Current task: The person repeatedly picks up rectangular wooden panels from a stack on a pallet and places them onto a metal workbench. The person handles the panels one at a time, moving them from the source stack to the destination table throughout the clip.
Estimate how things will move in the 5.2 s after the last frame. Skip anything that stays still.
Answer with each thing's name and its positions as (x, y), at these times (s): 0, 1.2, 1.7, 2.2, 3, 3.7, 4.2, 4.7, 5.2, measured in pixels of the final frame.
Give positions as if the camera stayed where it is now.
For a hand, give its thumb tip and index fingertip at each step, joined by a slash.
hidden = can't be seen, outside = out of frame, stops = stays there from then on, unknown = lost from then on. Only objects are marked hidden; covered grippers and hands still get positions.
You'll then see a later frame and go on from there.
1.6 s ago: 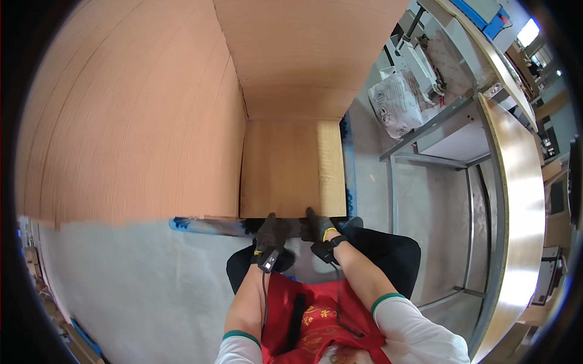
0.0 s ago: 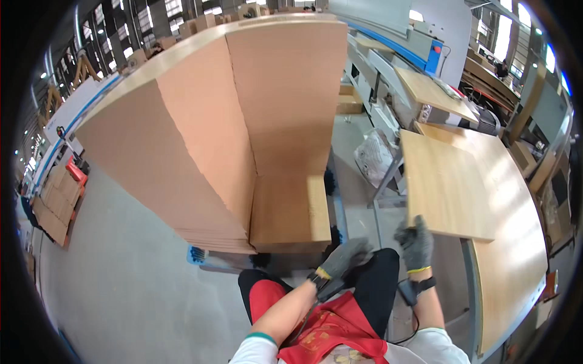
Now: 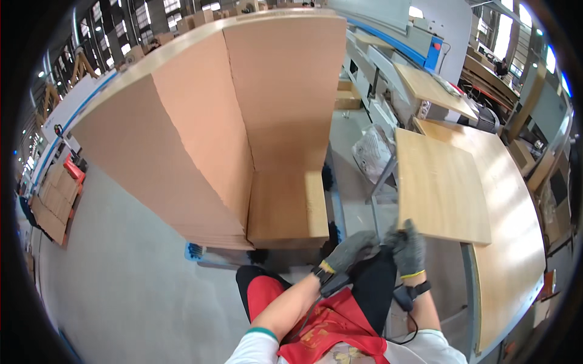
light wooden panel: (441, 186) (291, 193) (300, 197) (300, 197) (300, 197) hidden hidden hidden hidden
light wooden panel: hidden hidden (468, 124) (469, 147) (355, 226) (294, 200) stops
light wooden panel: hidden hidden hidden hidden hidden hidden (445, 103) (445, 103) (460, 172)
left hand: (363, 238)/(374, 233) (273, 262)/(278, 263) (297, 271)/(298, 274) (320, 273)/(323, 266) (309, 264)/(312, 259) (272, 260)/(277, 260) (287, 268)/(288, 271) (303, 288)/(302, 282) (355, 246)/(359, 245)
right hand: (411, 222)/(399, 224) (287, 240)/(290, 242) (367, 229)/(366, 222) (459, 184)/(447, 179) (379, 258)/(389, 245) (305, 232)/(302, 240) (300, 250)/(294, 261) (466, 190)/(437, 177) (438, 196)/(426, 204)

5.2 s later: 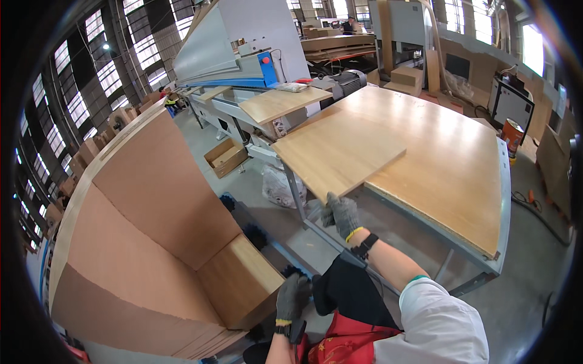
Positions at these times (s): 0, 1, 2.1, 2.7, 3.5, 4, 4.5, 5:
light wooden panel: (339, 153) (250, 284) (238, 279) (238, 279) (238, 279) (238, 279) hidden hidden
light wooden panel: hidden hidden (309, 117) (341, 144) (337, 191) (269, 276) (235, 285) (234, 278)
left hand: (299, 283)/(303, 278) (237, 335)/(239, 330) (258, 325)/(263, 324) (286, 286)/(292, 280) (344, 238)/(342, 232) (254, 324)/(256, 319) (241, 325)/(245, 322) (268, 325)/(273, 322)
right hand: (329, 193)/(326, 206) (286, 292)/(286, 298) (324, 217)/(306, 228) (360, 170)/(346, 179) (388, 205)/(383, 200) (311, 274)/(306, 276) (257, 302)/(263, 302) (296, 258)/(289, 256)

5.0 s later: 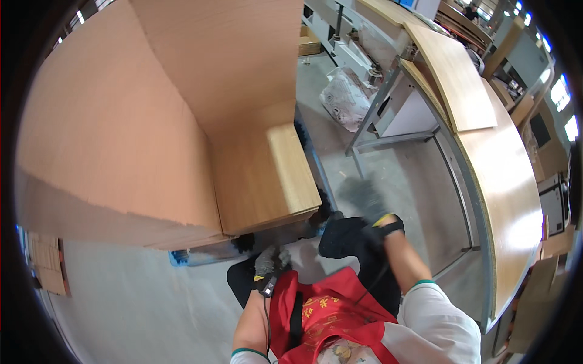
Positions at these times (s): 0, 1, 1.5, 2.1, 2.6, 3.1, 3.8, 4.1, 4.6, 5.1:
light wooden panel: (457, 76) (420, 189) (278, 191) (274, 168) (271, 169) (282, 186) (282, 186) (282, 186) hidden hidden
light wooden panel: hidden hidden hidden hidden (456, 66) (456, 66) (418, 180) (336, 209) (262, 175) (282, 176)
left hand: (272, 247)/(278, 245) (358, 238)/(360, 226) (265, 236)/(261, 234) (264, 225)/(256, 225) (286, 223)/(275, 218) (299, 217)/(306, 219) (358, 232)/(360, 221) (282, 255)/(283, 246) (259, 235)/(263, 231) (284, 252)/(283, 249)
right hand: (354, 194)/(343, 186) (439, 233)/(435, 222) (305, 218)/(295, 222) (320, 191)/(324, 185) (313, 184)/(325, 178) (478, 157)/(454, 142) (444, 231)/(436, 223) (358, 232)/(359, 224) (283, 219)/(289, 205) (312, 215)/(303, 226)

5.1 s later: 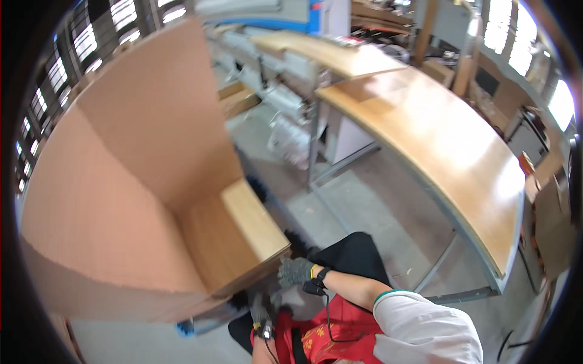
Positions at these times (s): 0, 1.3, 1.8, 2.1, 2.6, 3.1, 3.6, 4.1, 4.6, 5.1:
light wooden panel: (351, 57) (386, 173) (281, 248) (243, 244) (233, 230) (215, 225) (215, 225) (215, 225) (215, 225) hidden
light wooden panel: hidden hidden hidden hidden (345, 60) (345, 60) (376, 93) (386, 167) (276, 239) (243, 223)
left hand: (273, 297)/(272, 294) (371, 252)/(371, 236) (256, 307)/(259, 300) (222, 319)/(229, 310) (237, 313)/(241, 308) (270, 314)/(272, 313) (300, 262)/(306, 260) (365, 227)/(363, 223) (234, 303)/(241, 292) (244, 279)/(236, 277)
right hand: (287, 256)/(282, 268) (387, 248)/(376, 245) (327, 264)/(322, 260) (278, 266)/(275, 270) (257, 255)/(260, 256) (333, 221)/(319, 231) (398, 141)/(382, 142) (409, 224)/(402, 223) (318, 245)/(315, 241) (265, 250)/(270, 252)

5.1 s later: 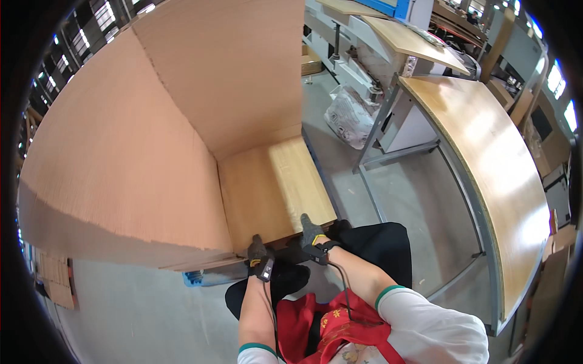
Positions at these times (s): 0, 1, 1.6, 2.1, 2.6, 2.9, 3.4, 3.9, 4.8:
light wooden panel: (275, 192) (278, 203) (278, 203) (278, 203) hidden hidden hidden hidden hidden
light wooden panel: hidden (465, 97) (473, 143) (423, 201) (280, 218) (262, 194) stops
light wooden panel: hidden hidden hidden hidden hidden (403, 34) (403, 34) (403, 34) (435, 180)
left hand: (264, 249)/(255, 246) (316, 268)/(317, 264) (371, 219)/(377, 216) (345, 256)/(344, 244) (249, 268)/(260, 260) (256, 242)/(246, 242) (305, 279)/(299, 274) (326, 271)/(327, 265) (397, 241)/(397, 232)
right hand: (291, 223)/(294, 226) (454, 158)/(429, 149) (442, 179)/(425, 189) (435, 244)/(435, 234) (313, 239)/(306, 239) (286, 217)/(288, 221) (347, 231)/(345, 223) (457, 142)/(428, 135) (476, 229)/(466, 217)

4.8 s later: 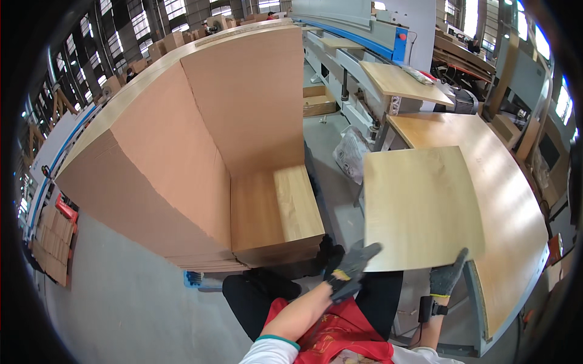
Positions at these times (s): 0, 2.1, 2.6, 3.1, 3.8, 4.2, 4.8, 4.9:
light wooden panel: (422, 207) (260, 183) stops
light wooden panel: hidden (444, 150) (406, 220) (305, 234) (296, 222) (302, 223) (308, 229) (307, 229)
thin edge banding strip: hidden hidden hidden hidden hidden (360, 223) (371, 233) (375, 236)
left hand: (377, 254)/(379, 246) (330, 240)/(336, 243) (348, 261)/(350, 259) (266, 280)/(263, 277) (277, 252)/(266, 237) (342, 227)/(344, 215) (345, 221)/(339, 219) (345, 221)/(338, 219)
right hand: (457, 250)/(448, 240) (430, 191)/(418, 194) (425, 263)/(418, 256) (332, 264)/(333, 257) (326, 214)/(332, 217) (365, 210)/(355, 213) (393, 216)/(382, 224) (397, 220)/(387, 229)

